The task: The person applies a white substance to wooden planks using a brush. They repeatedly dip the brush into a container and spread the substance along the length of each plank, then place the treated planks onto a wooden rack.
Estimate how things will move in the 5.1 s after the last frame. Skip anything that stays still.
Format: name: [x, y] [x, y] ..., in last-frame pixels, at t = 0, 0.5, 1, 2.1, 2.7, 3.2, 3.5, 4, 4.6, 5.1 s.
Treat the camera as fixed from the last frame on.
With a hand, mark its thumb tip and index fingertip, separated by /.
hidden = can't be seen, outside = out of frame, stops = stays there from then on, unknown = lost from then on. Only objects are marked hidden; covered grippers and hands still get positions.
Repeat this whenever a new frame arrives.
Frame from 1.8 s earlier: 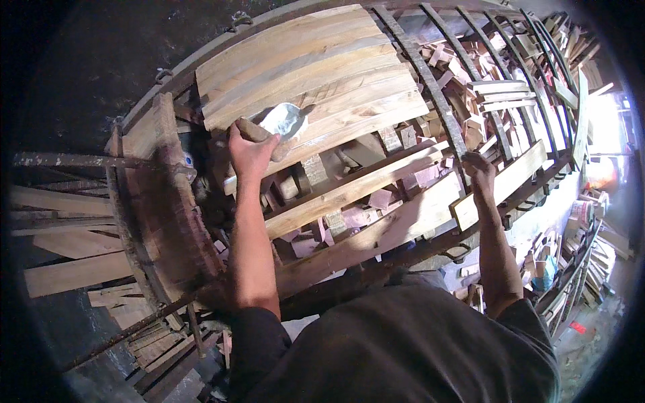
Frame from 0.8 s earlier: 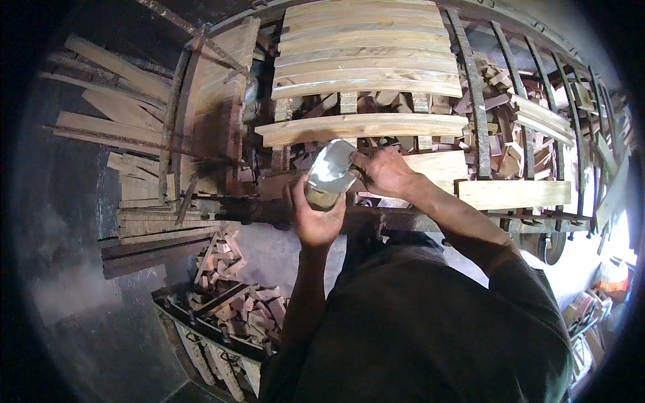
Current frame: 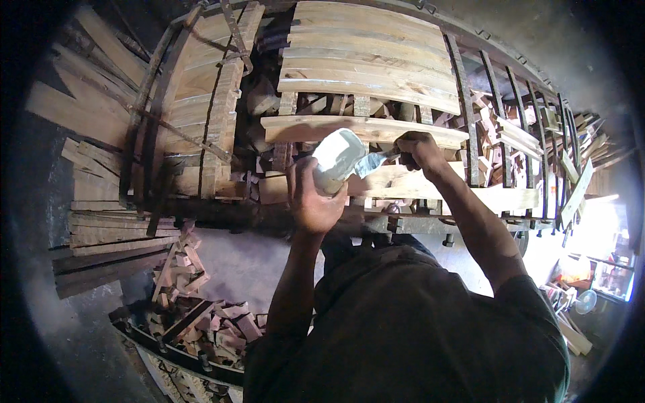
cut plastic glue container: [336, 160] [309, 171] [294, 182] [297, 183] [291, 187] [289, 185] [292, 184] [291, 187] [296, 182] [293, 180]
glue brush: [381, 159] [361, 119] [294, 105] [394, 120] [439, 128] [459, 135] [469, 136] [417, 126] [298, 116] [289, 121]
left hand: [343, 183]/[320, 163] [317, 193]/[283, 182] [309, 203]/[276, 191] [300, 208]/[268, 194] [290, 212]/[259, 197] [289, 212]/[263, 198] [290, 209]/[257, 195] [291, 215]/[266, 204] [309, 204]/[279, 192] [304, 202]/[275, 188]
right hand: [400, 143]/[399, 150] [379, 112]/[377, 116] [299, 98]/[296, 96] [407, 119]/[406, 112] [453, 133]/[452, 126] [474, 138]/[473, 134] [485, 139]/[484, 137] [435, 128]/[435, 124] [301, 118]/[294, 110] [299, 120]/[297, 116]

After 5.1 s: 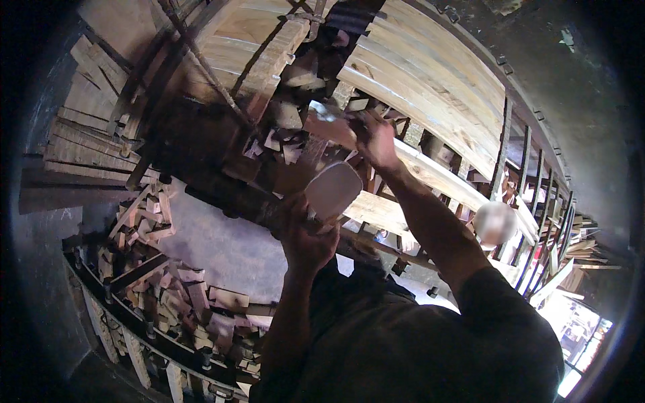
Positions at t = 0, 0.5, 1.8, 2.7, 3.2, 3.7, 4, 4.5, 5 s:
glue brush: [335, 114] [430, 168] [500, 219] [380, 121] [317, 93] [419, 168] [422, 163] [454, 198] [443, 187]
left hand: [331, 221]/[309, 197] [325, 227]/[302, 206] [300, 218]/[278, 194] [334, 224]/[311, 197] [335, 221]/[306, 197] [330, 222]/[305, 198] [329, 223]/[299, 195] [325, 222]/[289, 192] [310, 216]/[277, 187]
right hand: [356, 124]/[355, 118] [444, 183]/[444, 179] [505, 225]/[504, 225] [388, 121]/[393, 118] [335, 93]/[337, 89] [437, 175]/[434, 176] [435, 178]/[434, 179] [455, 211]/[455, 210] [444, 203]/[449, 199]

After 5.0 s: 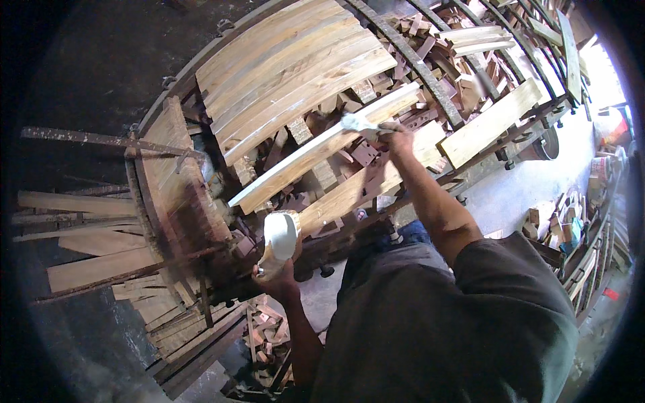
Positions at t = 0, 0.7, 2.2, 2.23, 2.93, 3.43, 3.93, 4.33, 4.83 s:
glue brush: [365, 126] [381, 114] [236, 193] [242, 190] hidden hidden hidden hidden hidden
pale wooden plank: [317, 141] [317, 141] [317, 141] [317, 141] [326, 145] [316, 133] [318, 119] [318, 122] [306, 126]
pale wooden plank: [321, 152] [321, 152] [321, 152] [321, 152] [331, 156] [337, 158] stops
left hand: [288, 260]/[257, 264] [283, 264]/[254, 265] [299, 276]/[271, 264] [297, 280]/[271, 266] [244, 210]/[240, 206] [231, 198]/[232, 199] [235, 181]/[226, 186] [234, 183]/[232, 183] [240, 183]/[233, 186]
right hand: [381, 133]/[380, 126] [398, 118]/[397, 111] [250, 186]/[246, 184] [257, 187]/[252, 187] [430, 108]/[430, 98] [413, 85]/[411, 78] [414, 84]/[414, 74] [411, 85]/[412, 74] [411, 78]/[410, 75]

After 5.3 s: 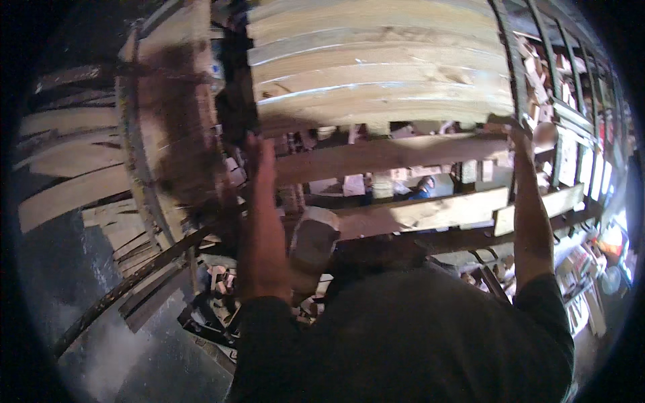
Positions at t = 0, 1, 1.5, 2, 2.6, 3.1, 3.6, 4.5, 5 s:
cut plastic glue container: [312, 245] [312, 245] [312, 245] [312, 245] [309, 250] [317, 183] [353, 75] stops
pale wooden plank: [383, 109] [398, 108] stops
pale wooden plank: [393, 154] [385, 154] [387, 162] [392, 176] [391, 184] stops
pale wooden plank: [398, 217] [398, 217] [398, 217] [398, 217] [394, 204] [385, 206] [386, 208] [398, 188] [410, 192]
left hand: [271, 140]/[255, 129] [240, 161]/[241, 160] [251, 163]/[247, 159] [248, 189]/[244, 180] [307, 283]/[283, 265] [266, 217]/[256, 199] [339, 80]/[303, 53] [204, 201]/[208, 189] [184, 203]/[191, 166]
right hand: [512, 127]/[513, 117] [504, 168]/[502, 147] [505, 169]/[499, 156] [506, 169]/[505, 161] [501, 176]/[497, 175] [495, 188]/[497, 172] [494, 193]/[496, 175] [534, 203]/[541, 191] [528, 218]/[534, 199]

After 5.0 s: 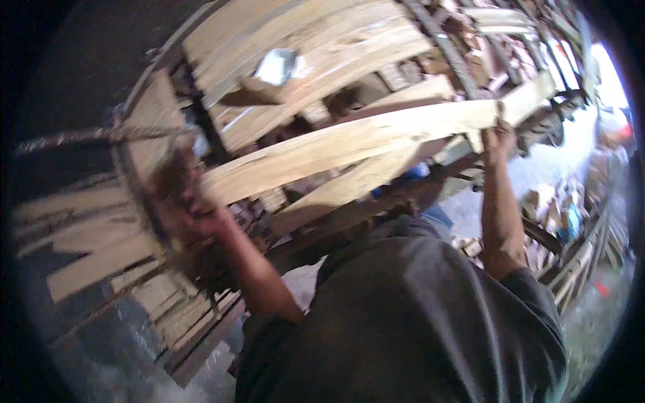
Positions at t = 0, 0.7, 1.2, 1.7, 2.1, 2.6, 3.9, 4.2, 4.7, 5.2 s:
pale wooden plank: [353, 141] [325, 127] [325, 123] [343, 134] [340, 124] [340, 124] [340, 124] [345, 127] [350, 123] [341, 127]
pale wooden plank: [348, 185] [348, 185] [348, 185] [348, 185] [348, 185] [369, 175] [374, 181] stops
left hand: [177, 212]/[178, 185] [202, 191]/[201, 180] [223, 179]/[225, 180] [229, 185]/[224, 190] [271, 222]/[270, 221] [269, 222]/[259, 221] [246, 186]/[238, 190] [241, 177]/[243, 180] [232, 190]/[231, 187] [254, 122]/[220, 106]
right hand: [499, 120]/[496, 102] [470, 82]/[469, 68] [436, 65]/[434, 55] [442, 80]/[437, 65] [471, 113]/[473, 102] [464, 126]/[464, 118] [461, 97]/[464, 98] [447, 86]/[446, 80] [443, 80]/[438, 74] [461, 108]/[468, 101]

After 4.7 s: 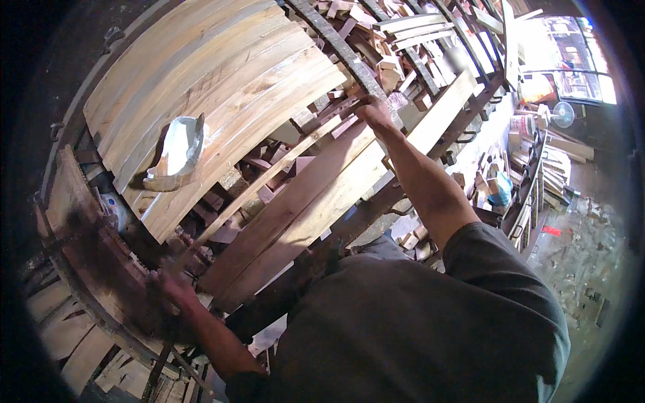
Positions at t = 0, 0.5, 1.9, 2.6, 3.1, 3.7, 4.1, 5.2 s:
cut plastic glue container: [177, 154] [177, 154] [182, 152] [198, 153] [197, 145] [199, 140] stops
glue brush: [199, 136] [199, 136] [199, 136] [218, 139] [226, 126] [243, 126] [258, 114] [182, 242]
left hand: [168, 269]/[166, 264] [175, 216]/[134, 201] [194, 176]/[156, 167] [207, 179]/[174, 154] [197, 173]/[174, 139] [226, 283]/[204, 282] [249, 314]/[233, 316] [255, 300]/[238, 310]
right hand: [362, 113]/[356, 105] [382, 135]/[388, 126] [385, 106]/[391, 90] [227, 150]/[216, 137] [233, 136]/[226, 130] [257, 112]/[259, 118] [276, 105]/[277, 108] [182, 241]/[182, 235]

